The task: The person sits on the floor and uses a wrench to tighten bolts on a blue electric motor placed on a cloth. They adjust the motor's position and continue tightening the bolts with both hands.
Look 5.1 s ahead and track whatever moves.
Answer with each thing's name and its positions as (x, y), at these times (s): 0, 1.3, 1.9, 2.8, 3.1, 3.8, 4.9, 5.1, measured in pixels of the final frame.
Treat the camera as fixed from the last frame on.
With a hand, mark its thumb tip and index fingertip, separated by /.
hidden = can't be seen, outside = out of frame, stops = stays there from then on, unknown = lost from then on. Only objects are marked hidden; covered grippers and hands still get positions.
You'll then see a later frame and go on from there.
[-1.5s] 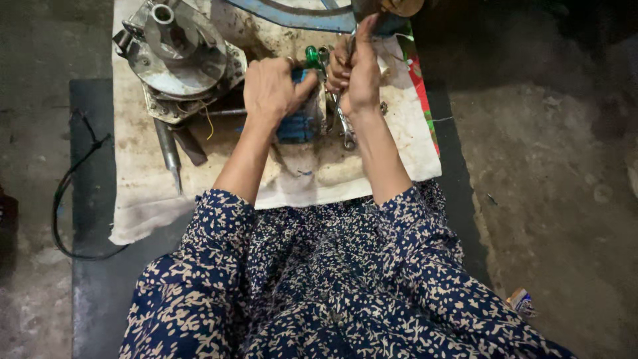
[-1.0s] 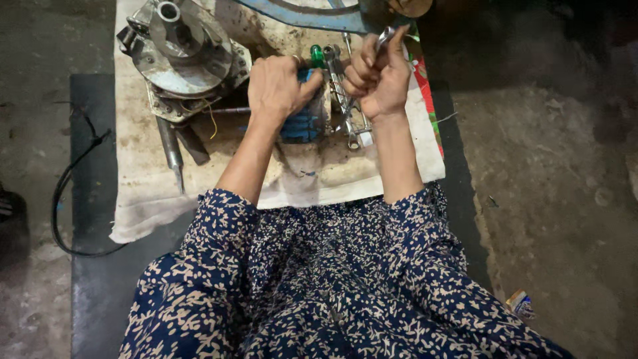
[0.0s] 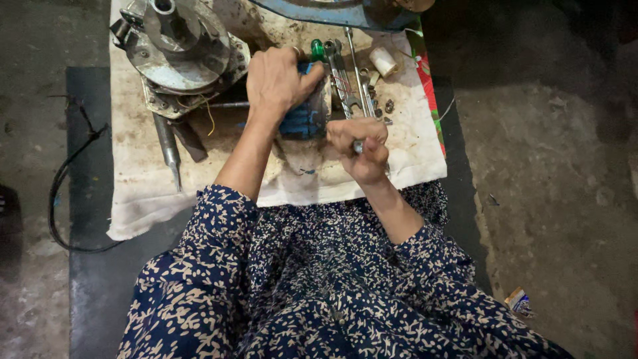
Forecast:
silver offset ring wrench: (349, 142) (355, 51) (379, 105) (360, 114) (353, 84) (347, 49) (377, 119) (374, 123)
left hand: (321, 65)/(297, 65) (320, 67)/(303, 63) (320, 60)/(290, 65) (318, 57)/(293, 61) (319, 64)/(301, 63) (321, 64)/(305, 60) (322, 55)/(293, 57) (322, 54)/(293, 52)
right hand: (374, 144)/(356, 155) outside/(361, 48) (434, 76)/(390, 110) (401, 98)/(363, 124) (389, 51)/(360, 87) outside/(349, 41) (430, 108)/(385, 134) (424, 120)/(381, 141)

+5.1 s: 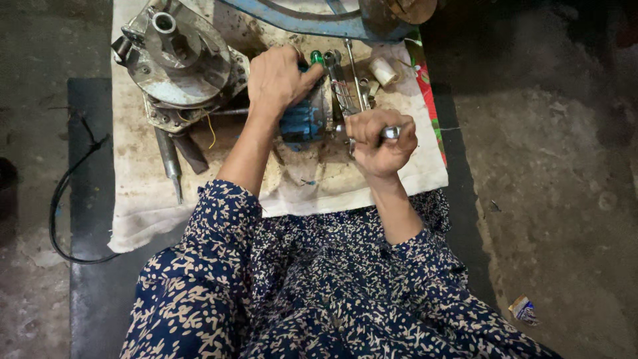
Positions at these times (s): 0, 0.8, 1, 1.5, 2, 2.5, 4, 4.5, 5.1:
blue electric motor: (293, 108) (294, 108) (294, 109) (295, 108) (294, 108) (293, 109) (287, 122) (286, 112) (285, 113)
silver offset ring wrench: (371, 131) (364, 135) (385, 124) (377, 133) (364, 120) (356, 93) (395, 128) (394, 119) (387, 121)
left hand: (321, 65)/(292, 64) (321, 64)/(292, 62) (320, 65)/(290, 62) (321, 62)/(291, 59) (322, 62)/(291, 58) (321, 64)/(291, 62) (311, 92)/(297, 83) (307, 77)/(292, 74) (304, 77)/(291, 74)
right hand: (419, 127)/(378, 148) (407, 126)/(377, 148) (441, 106)/(399, 137) (421, 125)/(380, 142) (405, 99)/(374, 132) (393, 49)/(365, 93) (412, 83)/(406, 86) (397, 98)/(412, 86) (382, 103)/(387, 94)

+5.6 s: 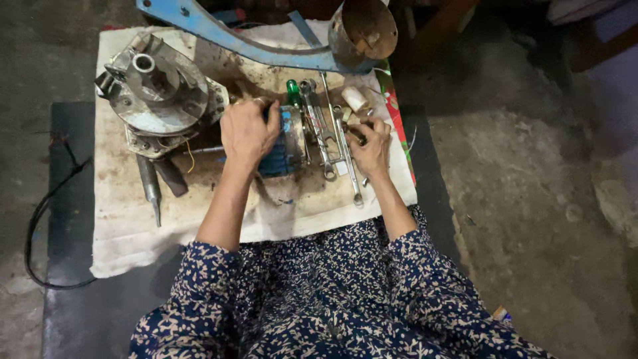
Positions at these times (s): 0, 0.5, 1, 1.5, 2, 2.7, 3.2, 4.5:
blue electric motor: (267, 141) (268, 140) (271, 155) (271, 155) (269, 156) (269, 158) (268, 158) (272, 169)
left hand: (275, 103)/(271, 104) (277, 104)/(266, 109) (281, 136)/(274, 125) (282, 138)/(274, 125) (281, 136)/(273, 124) (286, 136)/(272, 123) (271, 148)/(240, 126) (280, 191)/(241, 149)
right hand: (346, 138)/(351, 127) (351, 132)/(354, 126) (354, 134)/(356, 129) (340, 133)/(343, 115) (361, 124)/(360, 124) (360, 125)/(361, 122) (357, 126)/(354, 120) (313, 160)/(305, 139)

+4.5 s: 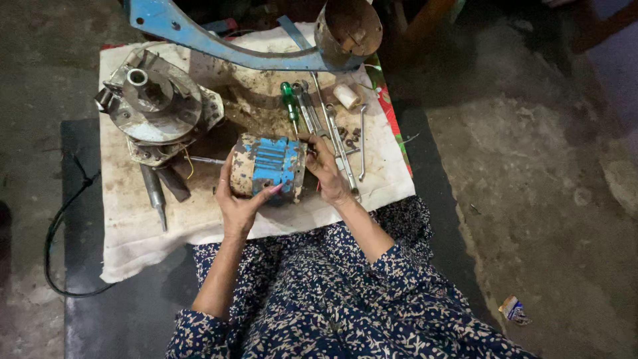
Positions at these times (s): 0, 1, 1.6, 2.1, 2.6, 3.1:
blue electric motor: (268, 168) (297, 174) (292, 158) (287, 146) (284, 149) (278, 150)
left hand: (277, 189)/(238, 150) (305, 188)/(275, 137) (287, 140)/(284, 119) (266, 111)/(272, 111) (296, 142)/(278, 102) (280, 158)/(281, 107)
right hand: (308, 157)/(301, 137) (325, 183)/(334, 159) (304, 184)/(335, 148) (286, 149)/(312, 121) (287, 148)/(303, 121) (325, 123)/(317, 125)

